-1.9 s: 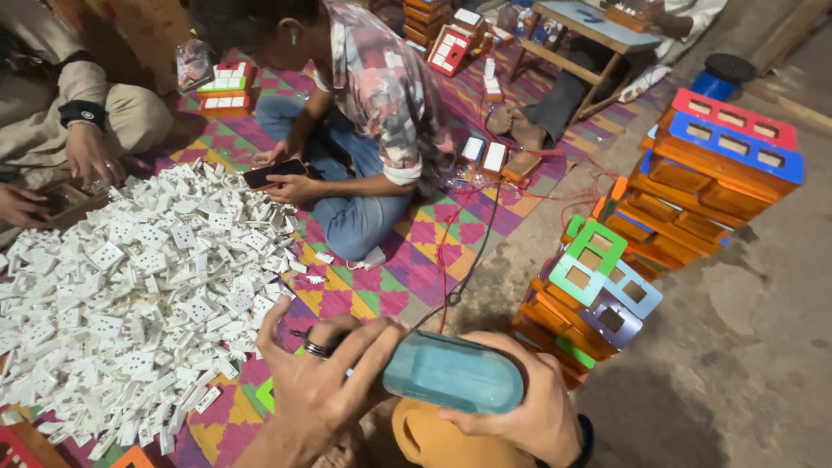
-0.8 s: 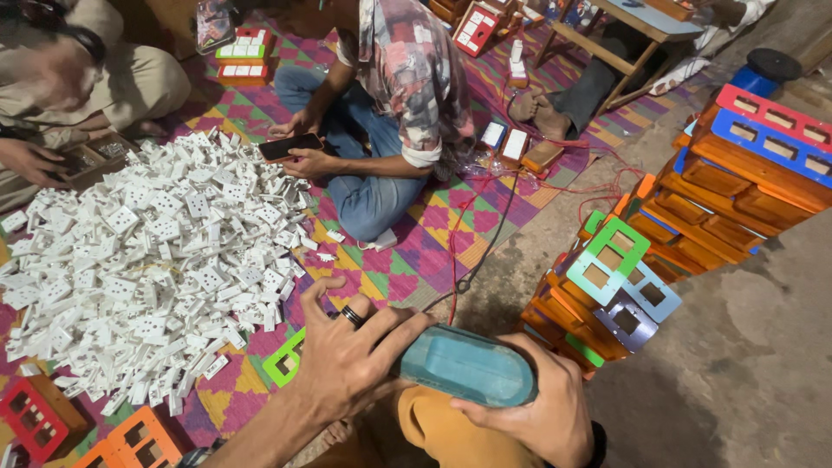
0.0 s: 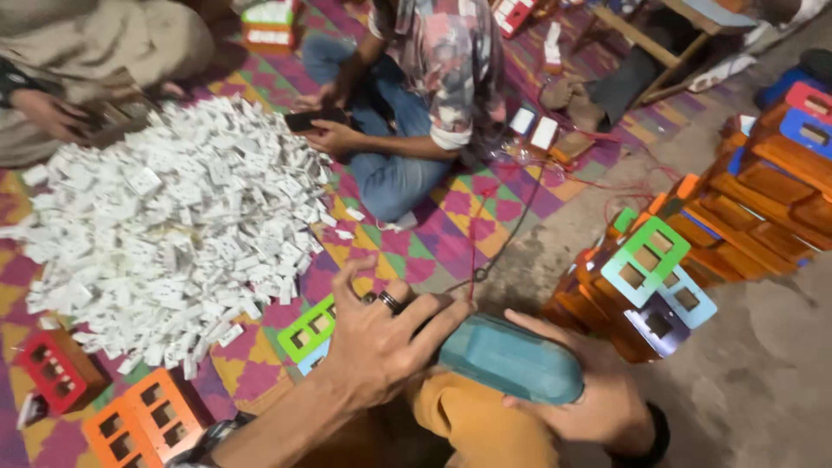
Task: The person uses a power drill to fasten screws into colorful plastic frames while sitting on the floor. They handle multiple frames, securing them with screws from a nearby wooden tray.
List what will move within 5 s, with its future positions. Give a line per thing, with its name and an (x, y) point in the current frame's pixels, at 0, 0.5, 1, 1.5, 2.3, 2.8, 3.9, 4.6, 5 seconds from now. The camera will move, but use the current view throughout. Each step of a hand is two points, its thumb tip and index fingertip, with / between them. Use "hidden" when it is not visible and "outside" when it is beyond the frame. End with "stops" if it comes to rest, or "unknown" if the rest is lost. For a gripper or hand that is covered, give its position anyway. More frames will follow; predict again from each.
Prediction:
teal power drill: (504, 359) (479, 231) (364, 267) (338, 264) (340, 258) (344, 266) (347, 252) stops
left hand: (452, 338)/(470, 297) (346, 329)/(343, 300) (354, 316)/(339, 304) (352, 303)/(339, 297) (356, 304)/(349, 301) (361, 301)/(354, 300) stops
right hand: (509, 405)/(517, 321) (492, 259)/(499, 218) (375, 280)/(370, 256) (348, 280)/(351, 255) (361, 274)/(355, 247) (362, 276)/(357, 243) (361, 267)/(364, 238) stops

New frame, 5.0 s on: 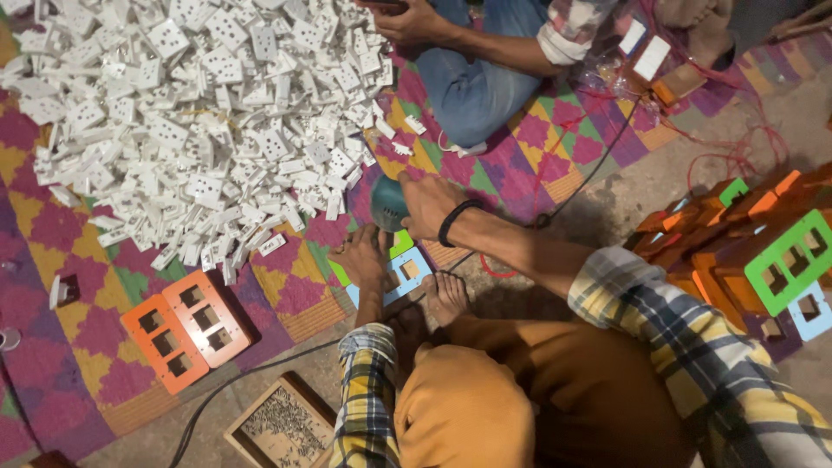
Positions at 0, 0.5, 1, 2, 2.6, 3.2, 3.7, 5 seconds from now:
teal power drill: (390, 203) (394, 198) (388, 203) (391, 201) (402, 195) (400, 192) (412, 190) (393, 241)
left hand: (383, 229)/(375, 226) (384, 233)/(376, 229) (386, 229)/(377, 226) (385, 228)/(379, 226) (390, 224)/(378, 223) (396, 221)/(385, 219) (392, 225)/(382, 222) (359, 259)/(359, 249)
right hand: (408, 222)/(412, 184) (412, 223)/(411, 179) (408, 221)/(408, 184) (414, 219)/(411, 177) (423, 219)/(422, 177) (433, 209)/(421, 166) (431, 215)/(419, 175) (414, 260)/(395, 228)

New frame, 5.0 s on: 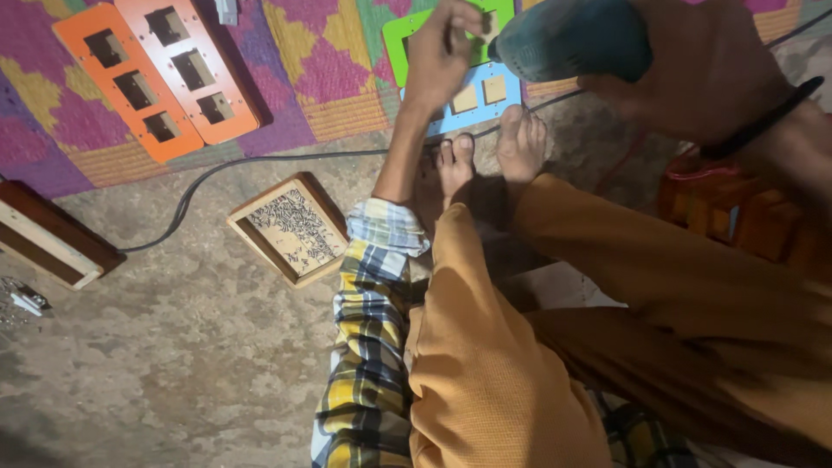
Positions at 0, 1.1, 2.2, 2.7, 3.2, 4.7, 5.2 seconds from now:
teal power drill: (572, 39) (592, 63) (583, 63) (578, 67) (578, 63) (588, 66) (605, 12)
left hand: (467, 40)/(475, 22) (489, 70)/(499, 50) (495, 65)/(504, 48) (499, 68)/(508, 54) (501, 57)/(500, 38) unknown
right hand: (582, 89)/(593, 15) (600, 107)/(636, 29) (603, 108)/(638, 26) (602, 109)/(624, 13) (594, 100)/(630, 9) (597, 109)/(619, 38) (609, 73)/outside

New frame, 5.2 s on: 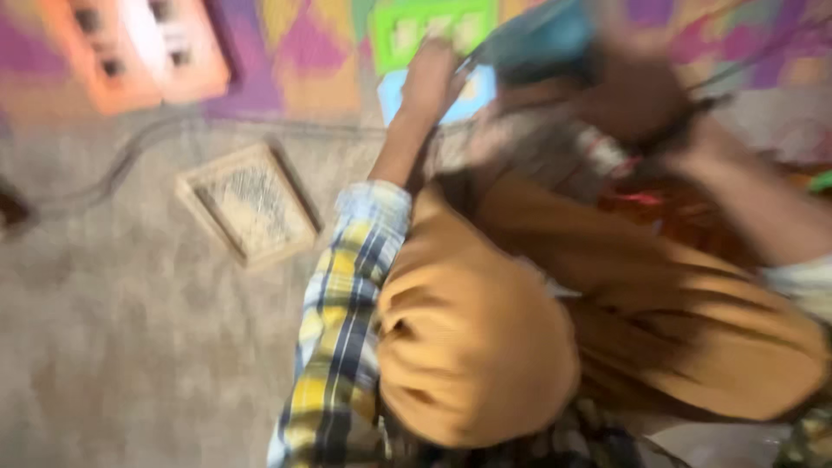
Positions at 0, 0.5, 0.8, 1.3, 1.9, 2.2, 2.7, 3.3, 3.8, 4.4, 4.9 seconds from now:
teal power drill: (536, 45) (588, 55) (601, 107) (585, 95) (578, 89) (576, 88) (578, 88) (580, 80) (596, 74) (603, 62) (624, 44)
left hand: (464, 78)/(452, 71) (473, 58)/(472, 50) (472, 65)/(478, 55) (456, 70)/(458, 47) (461, 68)/(470, 49) (454, 57)/(466, 47) (472, 80)/(465, 53) (450, 51)/(455, 74) (269, 98)/(276, 92) (449, 124)/(448, 120) (476, 96)/(468, 90)
right hand: (541, 94)/(562, 24) (600, 96)/(635, 0) (608, 141)/(628, 51) (594, 133)/(608, 56) (603, 122)/(599, 49) (600, 122)/(600, 50) (597, 120)/(603, 49) (597, 118)/(603, 47) (614, 105)/(630, 38) (616, 100)/(631, 27) (608, 114)/(623, 50)

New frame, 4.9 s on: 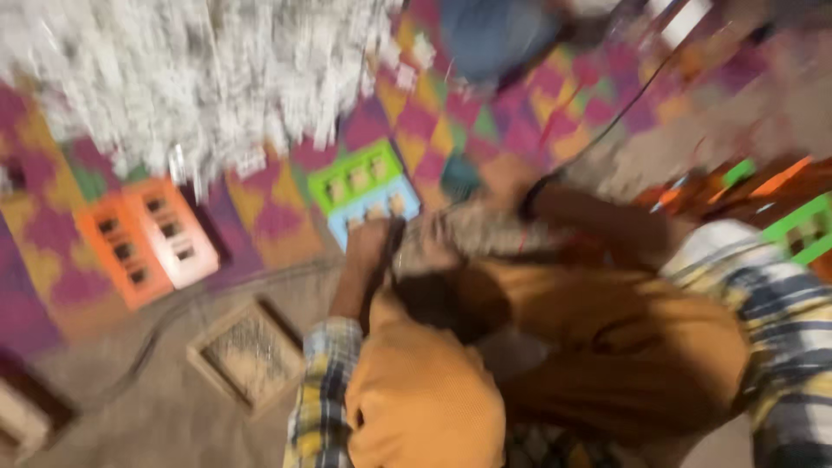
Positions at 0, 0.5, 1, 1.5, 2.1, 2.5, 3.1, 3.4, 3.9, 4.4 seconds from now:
teal power drill: (463, 177) (437, 212) (432, 216) (421, 228) (417, 212) (410, 200) (402, 194) (377, 220) (392, 217) (394, 228)
left hand: (400, 230)/(395, 227) (398, 239)/(392, 223) (402, 236)/(393, 228) (399, 237)/(392, 227) (395, 226)/(392, 218) (394, 221)/(390, 215) (340, 238)/(348, 242) (365, 249)/(359, 242) (332, 254)/(335, 241) (366, 248)/(356, 233)
right hand: (474, 220)/(466, 180) (468, 235)/(459, 182) (458, 234)/(446, 187) (453, 246)/(442, 199) (436, 229)/(438, 177) (437, 229)/(427, 176) (435, 215)/(408, 161) (419, 229)/(374, 190) (442, 215)/(399, 180) (426, 235)/(395, 195)

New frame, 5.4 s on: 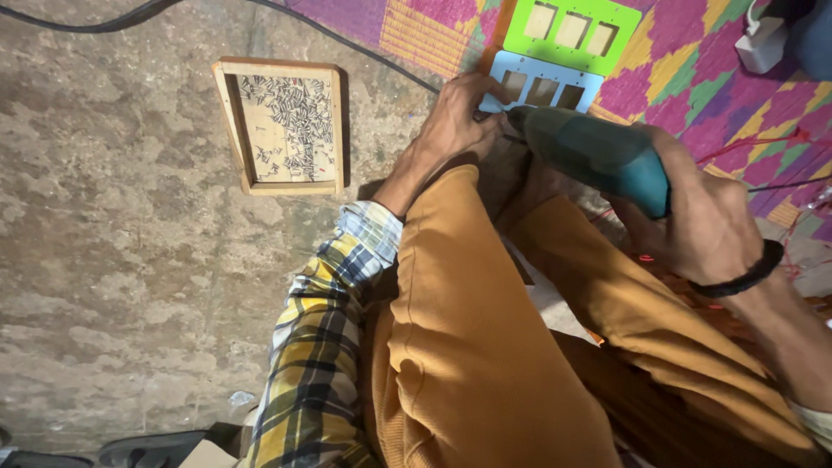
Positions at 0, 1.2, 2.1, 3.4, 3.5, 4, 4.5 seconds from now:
teal power drill: (593, 155) (631, 115) (624, 99) (631, 101) (634, 97) (611, 100) (678, 65)
left hand: (497, 118)/(502, 97) (499, 120)/(498, 108) (522, 80)/(512, 68) unknown
right hand: (629, 194)/(647, 128) (638, 162)/(701, 97) (629, 135)/(696, 71) (636, 149)/(701, 88) (639, 145)/(713, 72) (626, 140)/(696, 47) (681, 110)/(755, 42)

